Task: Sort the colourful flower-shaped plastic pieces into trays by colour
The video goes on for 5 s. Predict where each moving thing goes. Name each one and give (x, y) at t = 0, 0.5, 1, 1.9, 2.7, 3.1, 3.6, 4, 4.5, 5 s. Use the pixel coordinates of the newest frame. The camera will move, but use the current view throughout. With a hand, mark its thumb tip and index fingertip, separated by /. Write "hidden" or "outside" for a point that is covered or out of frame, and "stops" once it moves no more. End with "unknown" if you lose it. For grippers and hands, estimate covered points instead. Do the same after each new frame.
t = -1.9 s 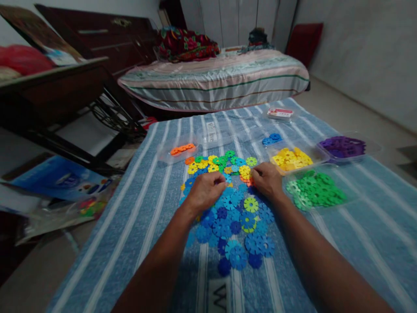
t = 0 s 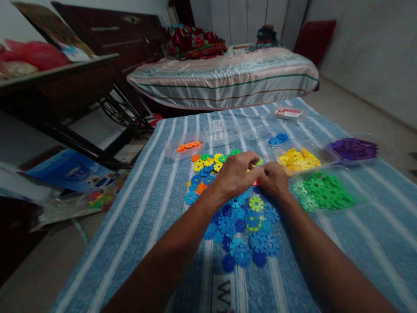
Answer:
left hand: (260, 169)/(260, 166) (257, 243)/(250, 216) (246, 252)/(250, 238) (207, 206)/(205, 203) (210, 209)/(208, 205) (210, 209)/(209, 209) (205, 205)/(207, 208) (196, 199)/(199, 206) (269, 153)/(271, 158) (196, 190)/(198, 193)

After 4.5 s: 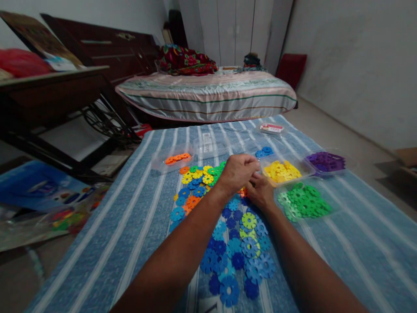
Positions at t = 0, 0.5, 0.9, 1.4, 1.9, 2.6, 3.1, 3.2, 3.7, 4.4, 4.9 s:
left hand: (255, 167)/(258, 172) (185, 205)/(187, 208) (184, 226)/(181, 213) (190, 232)/(192, 224) (188, 217)/(188, 214) (184, 209)/(179, 216) (185, 179)/(183, 182) (190, 190)/(188, 193) (198, 210)/(196, 204) (190, 200)/(188, 200) (188, 192)/(186, 193)

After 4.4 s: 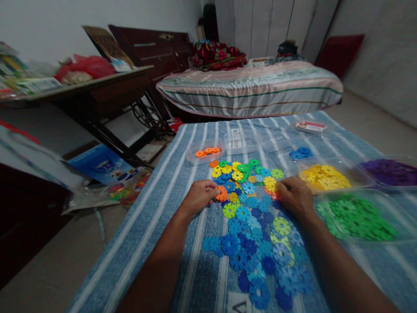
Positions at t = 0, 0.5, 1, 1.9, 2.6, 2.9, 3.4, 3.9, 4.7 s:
pile of colourful flower-shaped pieces: (253, 225) (253, 225) (253, 225) (253, 225) (253, 225) (253, 225) (257, 224) (257, 222) (252, 209)
left hand: (221, 190)/(218, 190) (219, 182)/(217, 183) (222, 199)/(217, 198) (211, 171)/(208, 172) (223, 189)/(223, 188) (220, 192)/(220, 193) (240, 270)/(234, 224) (265, 269)/(259, 224) (293, 262)/(289, 243)

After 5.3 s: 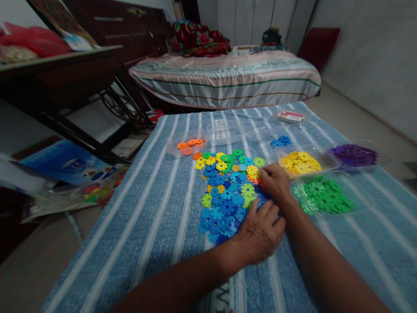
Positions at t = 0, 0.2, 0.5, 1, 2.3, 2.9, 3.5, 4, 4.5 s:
left hand: (283, 232)/(282, 223) (270, 222)/(270, 217) (249, 211)/(249, 209) (195, 171)/(198, 174) (193, 167)/(197, 170) stops
right hand: (262, 170)/(259, 174) (262, 170)/(259, 175) (261, 171)/(259, 176) (261, 171)/(259, 176) (226, 217)/(226, 216) (228, 212)/(229, 209) (250, 177)/(251, 183) (231, 191)/(230, 190) (216, 206)/(216, 202)

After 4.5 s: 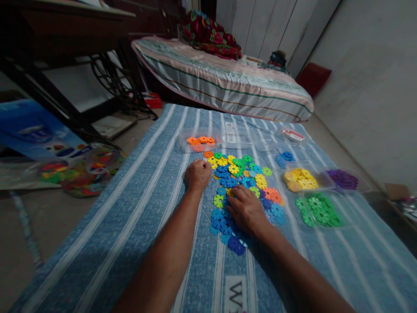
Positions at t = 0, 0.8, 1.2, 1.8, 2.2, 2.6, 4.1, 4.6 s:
blue flower-shaped piece: hidden hidden hidden hidden (258, 211) (300, 146) hidden hidden
right hand: (227, 206)/(226, 202) (280, 156)/(278, 160) (262, 198)/(258, 198) (257, 220)/(252, 213) (262, 217)/(256, 215) (303, 150)/(303, 149) (255, 212)/(251, 204) (255, 210)/(252, 204)

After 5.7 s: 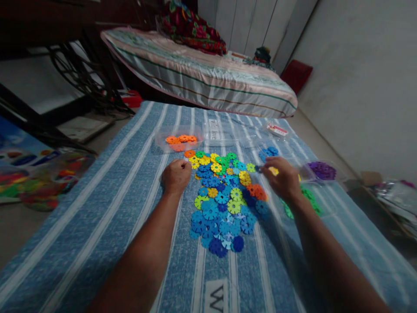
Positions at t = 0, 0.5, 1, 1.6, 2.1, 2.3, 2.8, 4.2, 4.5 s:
blue flower-shaped piece: hidden hidden hidden (211, 221) (235, 193) (244, 186) (242, 191) hidden hidden
right hand: (263, 167)/(264, 170) (247, 193)/(243, 195) (211, 239)/(209, 229) (219, 228)/(213, 229) (241, 190)/(240, 198) (249, 181)/(249, 190) (247, 184)/(248, 195) (202, 236)/(201, 225) (201, 230)/(201, 225)

